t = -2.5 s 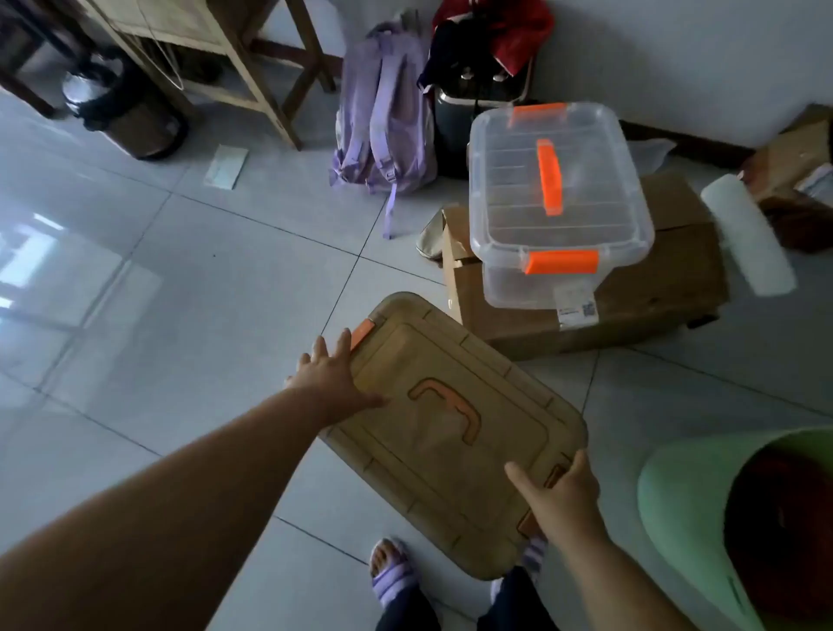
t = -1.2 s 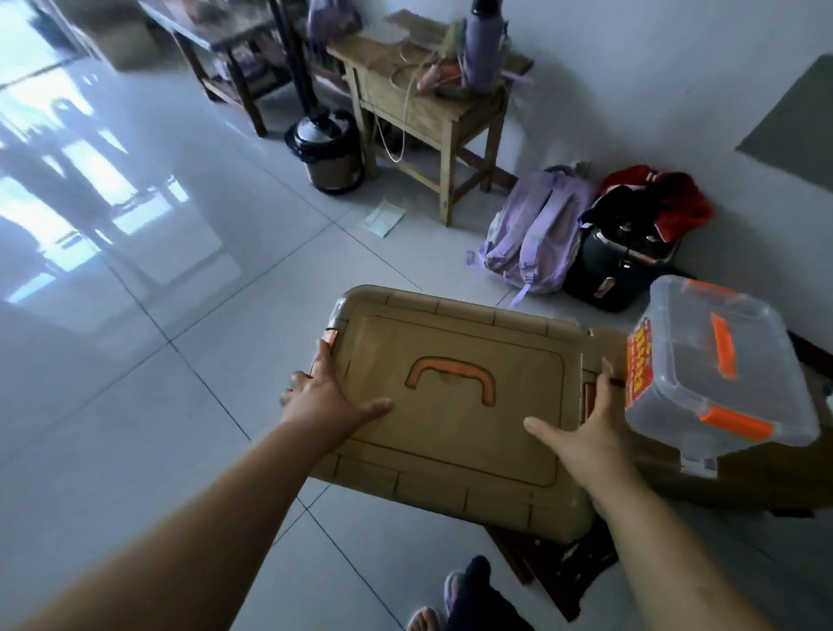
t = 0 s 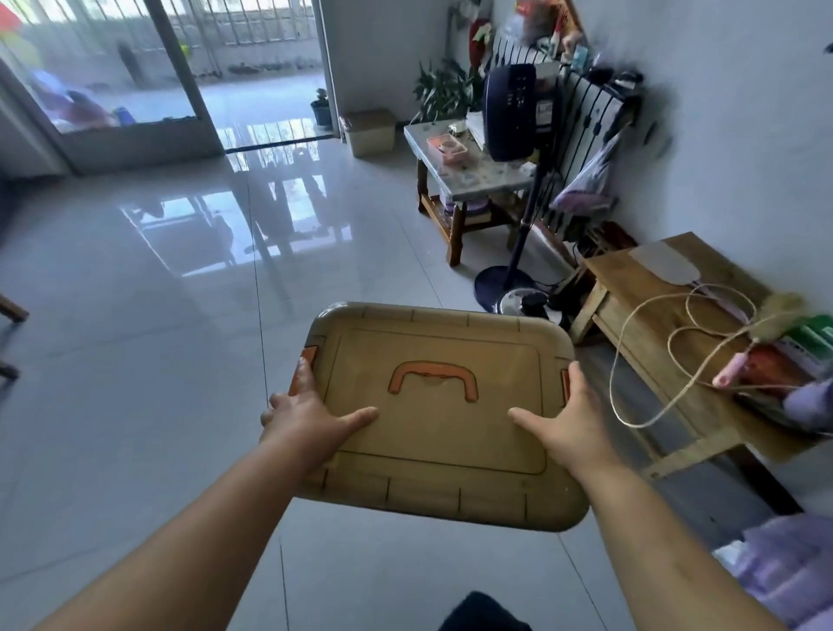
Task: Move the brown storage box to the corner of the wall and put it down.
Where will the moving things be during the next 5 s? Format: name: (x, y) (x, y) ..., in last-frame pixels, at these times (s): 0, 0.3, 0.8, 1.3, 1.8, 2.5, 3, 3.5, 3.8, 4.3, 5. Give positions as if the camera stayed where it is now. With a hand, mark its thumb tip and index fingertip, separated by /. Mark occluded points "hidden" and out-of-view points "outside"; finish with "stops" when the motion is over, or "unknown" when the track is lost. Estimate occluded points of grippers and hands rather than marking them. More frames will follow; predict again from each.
brown storage box with orange handle: (436, 410) (408, 279) (347, 164) (342, 103) (323, 65) (344, 54) (358, 59) (366, 80) (368, 87) (370, 92) (370, 97)
left hand: (375, 405)/(298, 351) (362, 265)/(302, 233) (310, 153)/(260, 139) (314, 88)/(279, 78) (299, 52)/(268, 47) (326, 39)/(303, 35) (340, 44)/(322, 44) (350, 65)/(334, 69) (354, 73)/(338, 77) (356, 76)/(340, 81) (357, 82)/(342, 86)
right hand: (509, 408)/(574, 357) (462, 259)/(510, 227) (381, 137)/(412, 116) (368, 82)/(395, 69) (344, 44)/(363, 33) (361, 36)/(379, 31) (373, 42)/(387, 36) (379, 66)/(389, 61) (382, 73)/(390, 67) (384, 80)/(392, 74) (384, 85)/(392, 78)

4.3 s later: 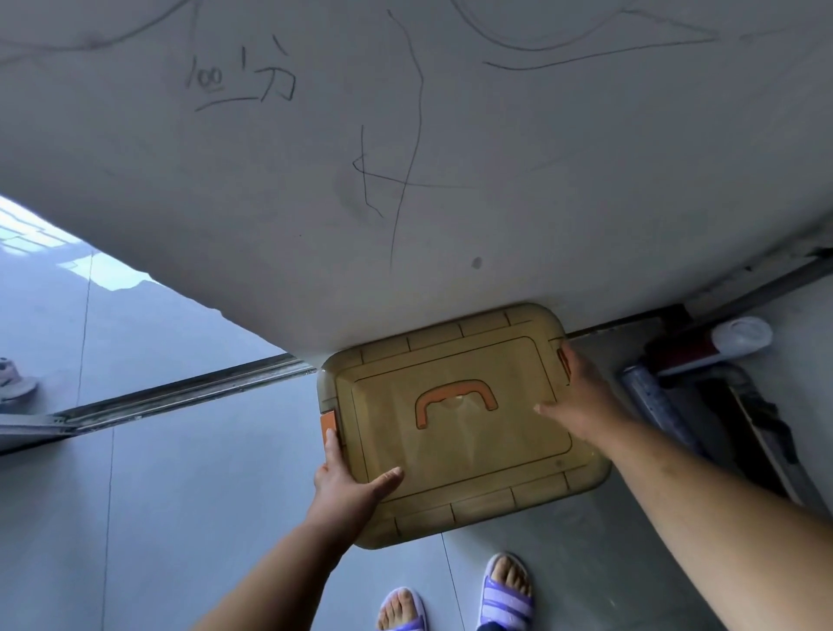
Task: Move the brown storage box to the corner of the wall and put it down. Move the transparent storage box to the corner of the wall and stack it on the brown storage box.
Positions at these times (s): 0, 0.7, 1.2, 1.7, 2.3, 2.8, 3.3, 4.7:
brown storage box with orange handle: (458, 423) (456, 424) (455, 423) (474, 428) (474, 428) (474, 428) (474, 428) hidden
left hand: (402, 466)/(329, 425) (409, 468)/(341, 426) (405, 444)/(343, 417) (408, 437)/(358, 414) (526, 604)/(486, 520) unknown
right hand: (532, 407)/(563, 340) (524, 409)/(557, 342) (523, 410)/(559, 343) (590, 433)/(607, 390) outside unknown

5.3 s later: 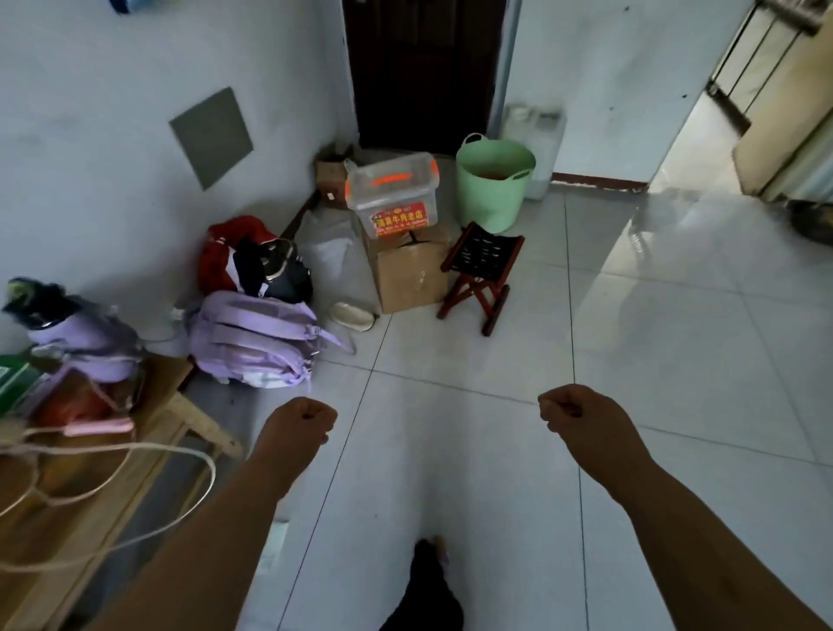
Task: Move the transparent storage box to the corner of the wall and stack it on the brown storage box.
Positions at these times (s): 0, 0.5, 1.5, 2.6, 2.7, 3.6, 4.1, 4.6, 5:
transparent storage box with orange handle: (393, 195) (393, 195) (393, 195) (395, 196) (395, 193) (351, 184) (320, 264) (319, 461) outside
left hand: (333, 414)/(333, 422) (431, 232)/(432, 239) (362, 167)/(354, 177) (356, 187)/(344, 206) (355, 182)/(343, 200) (310, 177)/(302, 204) (287, 286)/(285, 323) (330, 547)/(358, 591) outside
right hand: (542, 403)/(537, 407) (563, 236)/(561, 241) (440, 141)/(440, 142) (417, 161)/(426, 158) (418, 160)/(426, 157) (363, 143)/(361, 140) (313, 205)/(302, 201) (257, 384)/(223, 380) outside

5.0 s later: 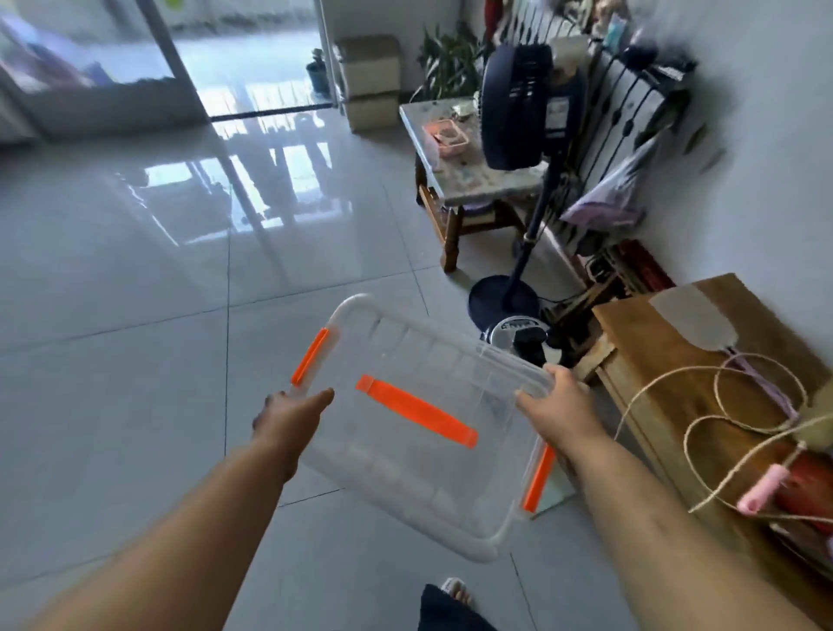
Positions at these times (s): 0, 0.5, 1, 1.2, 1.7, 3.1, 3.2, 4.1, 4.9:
transparent storage box with orange handle: (419, 424) (317, 259) (275, 160) (267, 123) (255, 58) (362, 8) (368, 10) (385, 34) (374, 26)
left hand: (333, 386)/(311, 397) (235, 231)/(232, 255) (205, 124)/(202, 155) (204, 90)/(198, 118) (199, 18)/(198, 46) outside outside outside (345, 2)/(342, 19)
right hand: (514, 391)/(543, 366) (381, 215)/(405, 198) (324, 121)/(347, 114) (310, 83)/(330, 75) (291, 26)/(310, 24) outside/(394, 7) (383, 3)/(399, 12) (379, 23)/(387, 36) (365, 10)/(372, 24)

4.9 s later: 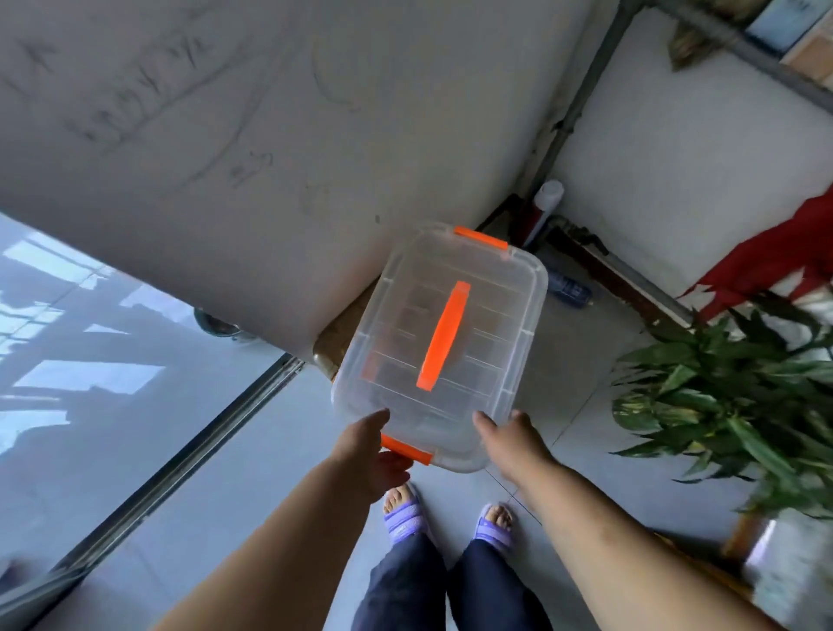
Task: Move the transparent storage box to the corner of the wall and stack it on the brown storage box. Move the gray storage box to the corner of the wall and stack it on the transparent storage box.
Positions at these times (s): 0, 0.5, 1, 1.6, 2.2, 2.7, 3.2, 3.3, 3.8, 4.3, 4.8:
transparent storage box with orange handle: (442, 345) (431, 343) (428, 320) (416, 305) (417, 296) (417, 296) hidden hidden hidden hidden hidden
left hand: (392, 414)/(390, 440) (366, 394)/(364, 411) (356, 345)/(351, 360) (358, 340)/(342, 350) (255, 613)/(255, 627) outside unknown
right hand: (475, 410)/(505, 422) (482, 289)/(507, 263) (492, 262)/(503, 261) (487, 269)/(497, 248) (436, 325)/(441, 297) outside outside outside unknown

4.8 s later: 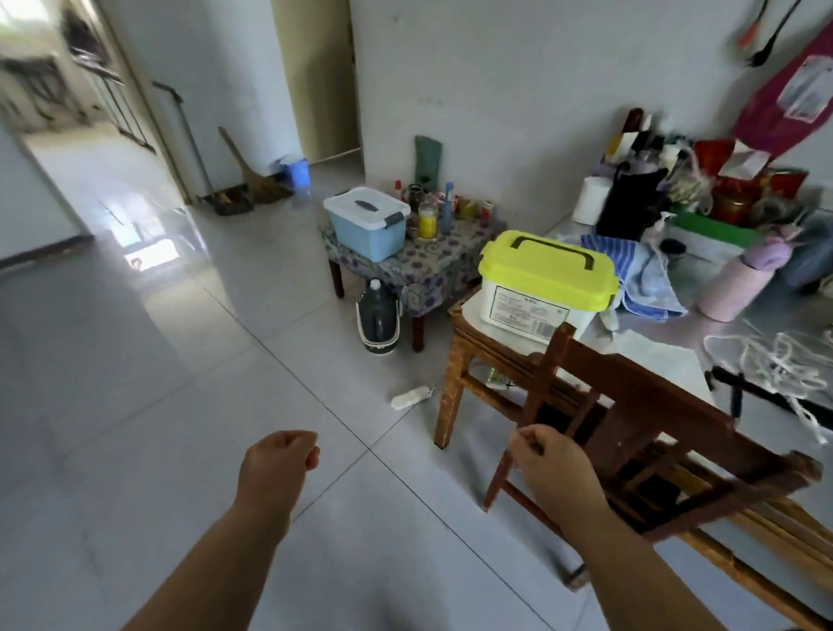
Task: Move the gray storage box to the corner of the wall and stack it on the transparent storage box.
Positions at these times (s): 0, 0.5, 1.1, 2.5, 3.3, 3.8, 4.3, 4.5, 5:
gray-lidded light blue storage box: (367, 222) (367, 222) (367, 222) (370, 225) (370, 211) (366, 231) (314, 315) (301, 360) (307, 624)
left hand: (312, 434)/(321, 440) (231, 294)/(239, 293) (262, 194)/(266, 197) (350, 202)/(347, 199) (354, 189)/(350, 180) (354, 204)/(363, 188) (315, 274)/(350, 262) (309, 313)/(355, 298) (346, 538)/(437, 513)
right hand: (514, 438)/(508, 449) (364, 274)/(363, 279) (355, 206)/(358, 213) (377, 216)/(404, 223) (375, 203)/(402, 208) (358, 227)/(383, 238) (275, 312)/(273, 350) (247, 360)/(225, 415) outside

